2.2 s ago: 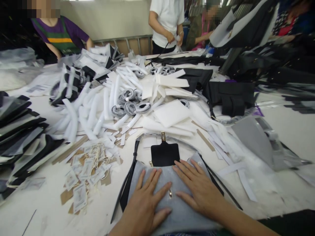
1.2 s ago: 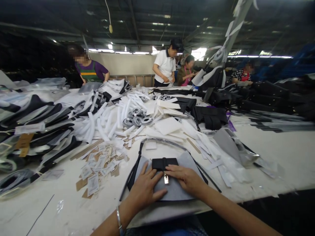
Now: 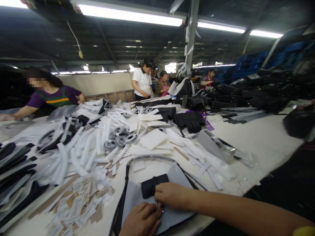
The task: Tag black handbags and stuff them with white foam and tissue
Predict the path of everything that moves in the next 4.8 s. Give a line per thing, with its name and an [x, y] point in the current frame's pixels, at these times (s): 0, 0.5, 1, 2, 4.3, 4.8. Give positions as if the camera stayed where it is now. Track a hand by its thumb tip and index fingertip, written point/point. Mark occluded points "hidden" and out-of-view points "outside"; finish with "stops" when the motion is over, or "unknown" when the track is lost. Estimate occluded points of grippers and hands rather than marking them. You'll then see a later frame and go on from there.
black handbag with tissue cover: [157, 199] [160, 198] [161, 197] [162, 191] stops
white rectangular foam sheet: [154, 138] [154, 139] [164, 152] [152, 208] hidden hidden
white foam tube: hidden hidden hidden hidden [121, 153] [115, 136]
left hand: [158, 220]/[164, 210] [157, 219]/[162, 210] [157, 221]/[163, 210] [154, 227]/[158, 220] unknown
right hand: [159, 204]/[158, 204] [163, 150]/[162, 145] [182, 153]/[176, 148] [178, 212]/[165, 207] [128, 144]/[124, 146] [116, 133]/[113, 129]

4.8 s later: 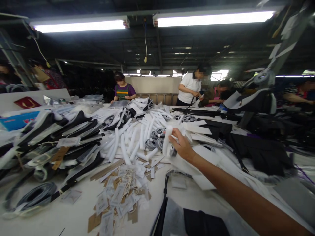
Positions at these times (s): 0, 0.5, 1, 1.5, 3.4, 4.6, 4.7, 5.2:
black handbag with tissue cover: [202, 223] [202, 223] outside [195, 232] outside [187, 213] stops
white rectangular foam sheet: hidden outside outside outside hidden [189, 230] [189, 232] [191, 228]
white foam tube: [167, 140] [178, 134] hidden hidden hidden outside outside outside
right hand: [169, 138]/[166, 132] [183, 161]/[180, 148] unknown

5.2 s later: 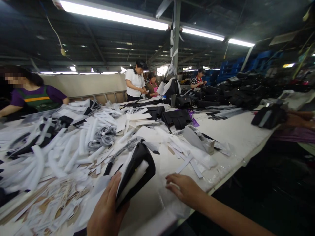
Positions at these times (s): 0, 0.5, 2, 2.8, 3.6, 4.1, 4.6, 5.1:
black handbag with tissue cover: [128, 178] [132, 191] [140, 195] stops
white rectangular foam sheet: [116, 184] [122, 191] [138, 199] stops
translucent white tissue strip: hidden hidden hidden hidden [144, 154] [142, 162] [155, 208] [159, 199]
left hand: [122, 195]/[118, 175] [129, 200]/[138, 181] [153, 211]/[158, 197] [152, 211]/[158, 197] [154, 207]/[157, 196] [152, 209]/[157, 197] [152, 214]/[155, 198] [152, 213]/[154, 204]
right hand: [167, 188]/[164, 183] [158, 190]/[151, 182] [150, 162]/[148, 152] [154, 163]/[158, 166] [145, 156]/[149, 157] [142, 162]/[141, 161] [152, 200]/[146, 184] [151, 191]/[148, 185]

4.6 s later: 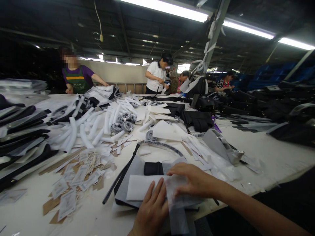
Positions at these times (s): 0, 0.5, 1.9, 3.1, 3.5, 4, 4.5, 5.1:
translucent white tissue strip: [176, 200] [177, 193] [177, 178] [180, 181] [182, 181] [181, 185] [182, 194] [182, 185]
left hand: [171, 205]/[175, 191] [171, 204]/[172, 196] [171, 202]/[178, 189] [168, 200]/[181, 191] [174, 207]/[181, 192] [176, 210]/[184, 198] [177, 208]/[183, 197] [175, 207]/[183, 193]
right hand: [173, 192]/[167, 175] [170, 184]/[167, 176] [179, 172]/[179, 176] [187, 192]/[183, 196] [192, 199]/[184, 197] [182, 182]/[178, 179] [172, 173]/[174, 173] outside/[191, 234]

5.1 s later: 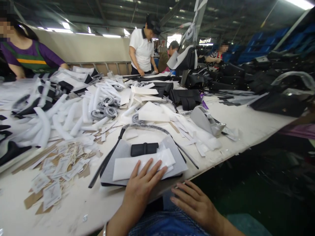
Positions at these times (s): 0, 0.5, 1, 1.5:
translucent white tissue strip: [166, 161] [173, 206] [170, 189] [166, 163]
right hand: [186, 203]/[173, 198] [178, 217]/[166, 212] [179, 195]/[167, 191] [166, 158]/[164, 162]

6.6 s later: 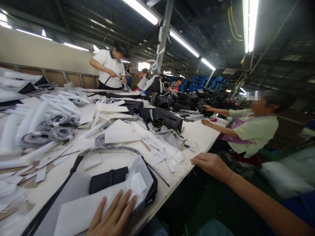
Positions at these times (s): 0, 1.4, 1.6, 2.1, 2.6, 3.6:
white rectangular foam sheet: [101, 206] [101, 206] [101, 206] [101, 206] [101, 206] [106, 198]
translucent white tissue strip: [137, 184] [138, 189] [139, 188] [140, 187] [138, 187] [135, 191]
left hand: [112, 217]/[135, 198] [130, 213]/[135, 201] [131, 211]/[136, 201] [132, 212]/[135, 201] [132, 213]/[136, 200] [79, 234]/[104, 210]
right hand: [195, 162]/[191, 163] [130, 187]/[133, 177] [131, 187]/[133, 176] [130, 174]/[131, 166] [134, 192]/[119, 165] [149, 199]/[134, 197]

